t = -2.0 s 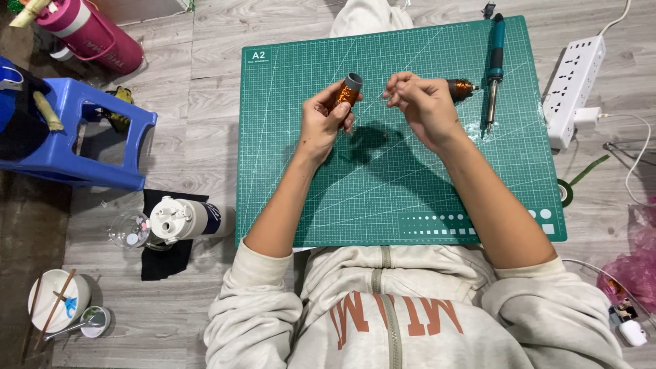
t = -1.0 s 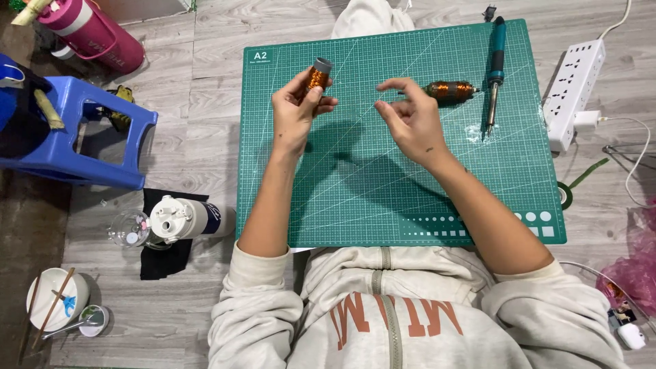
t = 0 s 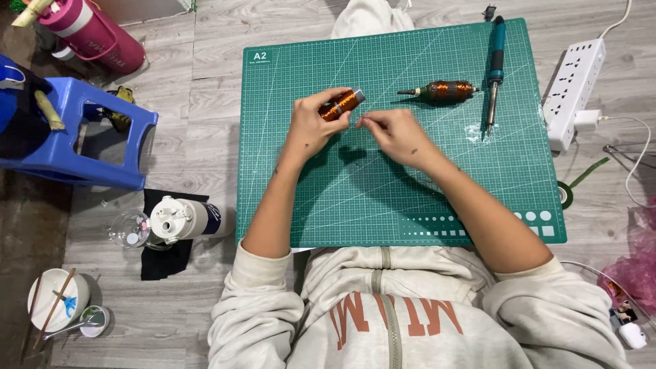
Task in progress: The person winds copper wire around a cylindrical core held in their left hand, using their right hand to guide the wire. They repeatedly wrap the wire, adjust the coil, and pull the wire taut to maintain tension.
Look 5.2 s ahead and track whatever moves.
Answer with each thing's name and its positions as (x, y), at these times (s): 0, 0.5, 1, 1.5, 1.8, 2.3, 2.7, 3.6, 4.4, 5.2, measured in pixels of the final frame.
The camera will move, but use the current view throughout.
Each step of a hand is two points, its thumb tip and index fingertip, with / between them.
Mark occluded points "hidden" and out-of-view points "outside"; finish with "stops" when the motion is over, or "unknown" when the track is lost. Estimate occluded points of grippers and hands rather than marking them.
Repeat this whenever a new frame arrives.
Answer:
gray tube wound with copper wire: (342, 106) (352, 127) (355, 129) (351, 135) (355, 143) (343, 121) (354, 134) (329, 89) (334, 91) (335, 90)
left hand: (351, 113)/(349, 90) (356, 138)/(357, 117) (361, 141)/(362, 118) (352, 145)/(356, 125) (358, 156)/(366, 133) (344, 130)/(345, 112) (361, 146)/(372, 112) (332, 95)/(330, 75) (340, 99)/(336, 77) (340, 93)/(338, 76)
right hand: (367, 119)/(358, 120) (376, 122)/(372, 122) (383, 123)/(363, 122) (377, 129)/(370, 136) (381, 124)/(371, 132) (374, 124)/(374, 126) (382, 122)/(370, 124) (386, 102)/(377, 86) (370, 112)/(366, 104) (384, 96)/(371, 105)

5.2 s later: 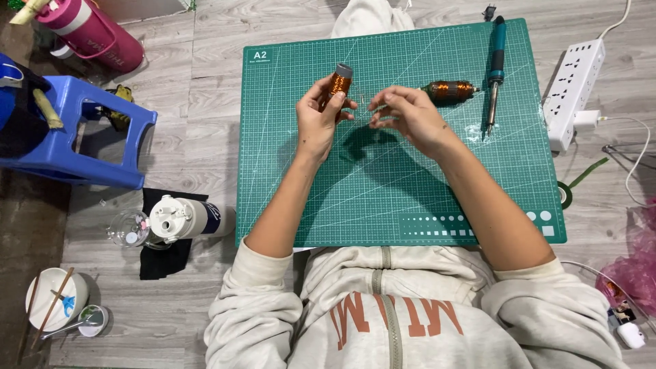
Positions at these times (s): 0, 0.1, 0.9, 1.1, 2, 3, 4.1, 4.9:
left hand: (342, 91)/(340, 74) (343, 92)/(341, 73) (349, 98)/(342, 76) (346, 96)/(341, 76) (344, 98)/(341, 78) (351, 97)/(339, 77) (355, 99)/(339, 73) (359, 100)/(342, 76)
right hand: (386, 94)/(374, 103) (396, 88)/(382, 82) (427, 64)/(427, 67) (446, 55)/(446, 54) (556, 24)/(548, 54) (622, 39)/outside (403, 101)/(399, 83) (386, 107)/(379, 101)

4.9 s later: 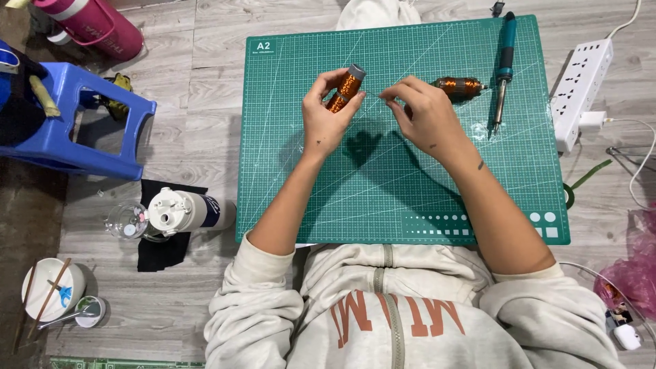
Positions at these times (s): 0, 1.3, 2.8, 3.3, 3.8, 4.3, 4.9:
gray tube wound with copper wire: (346, 89) (348, 96) (355, 102) (354, 99) (355, 101) (329, 91) (316, 82)
left hand: (364, 94)/(346, 69) (367, 105)/(358, 77) (375, 110)/(374, 88) (376, 107)/(371, 88) (371, 112)/(371, 89) (353, 97)/(344, 80) (342, 81)/(333, 70)
right hand: (391, 101)/(385, 95) (392, 102)/(387, 99) (387, 100)/(384, 100) (391, 106)/(388, 98) (389, 113)/(381, 102) (412, 98)/(409, 88) (462, 63)/(453, 72)

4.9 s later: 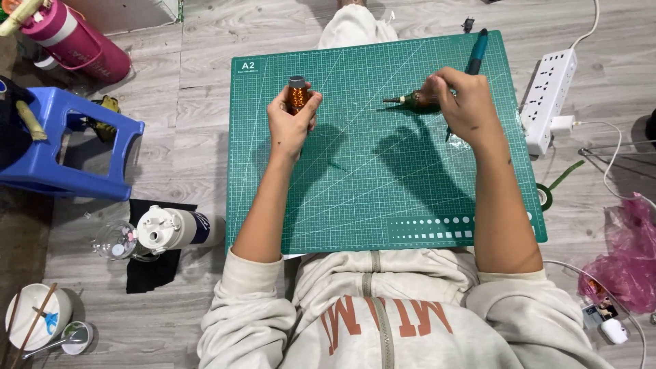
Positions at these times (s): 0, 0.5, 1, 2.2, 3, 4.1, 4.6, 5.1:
right hand: (431, 78)/(424, 86) (455, 83)/(445, 76) (488, 54)/(475, 65) (555, 45)/outside (505, 105)/(517, 75) (607, 42)/(558, 59) (596, 37)/(521, 13) (559, 46)/outside

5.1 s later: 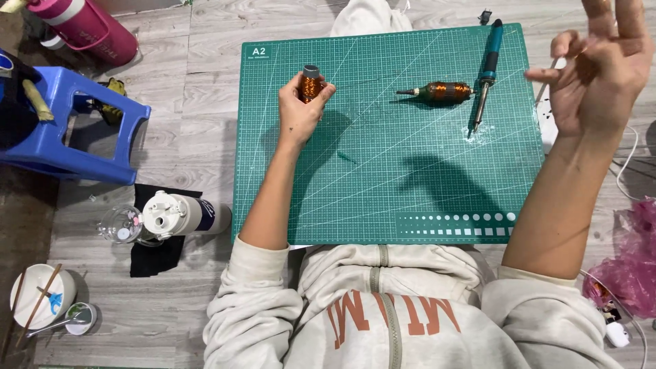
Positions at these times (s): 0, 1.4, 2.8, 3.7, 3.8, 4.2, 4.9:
right hand: (590, 41)/outside (600, 34)/(551, 60) (562, 53)/outside (550, 61)/outside (556, 40)/outside (586, 36)/(557, 64) (620, 48)/(605, 50)

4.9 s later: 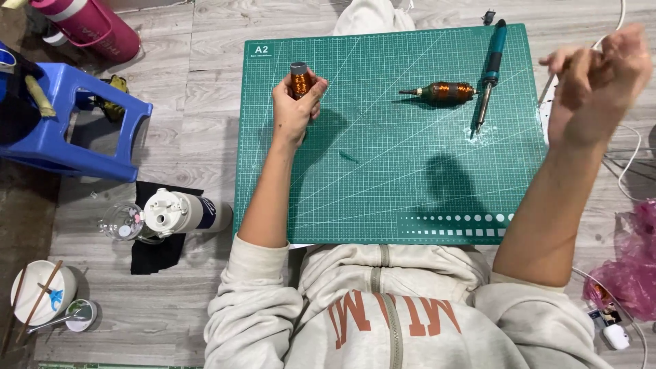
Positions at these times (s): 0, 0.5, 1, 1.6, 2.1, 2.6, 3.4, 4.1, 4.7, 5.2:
gray tube wound with copper wire: (300, 84) (235, 82) (263, 83) (354, 110) (357, 115) (372, 141) (358, 124) (363, 123) (380, 144) (364, 132)
left hand: (326, 83)/(317, 78) (256, 80)/(248, 73) (280, 86)/(282, 87) (366, 122)/(365, 114) (359, 129)/(356, 107) (374, 155)/(374, 133) (360, 135)/(355, 114) (364, 136)/(357, 114) (380, 156)/(380, 136) (364, 144)/(361, 126)
right hand: (619, 47)/(605, 49) (582, 171)/(603, 202) (493, 215)/(478, 190) (376, 129)/(370, 126) (375, 135)/(378, 147) (389, 134)/(395, 137) (379, 144)/(377, 148) (381, 145)/(372, 147) (394, 123)/(389, 132) (384, 136)/(378, 145)

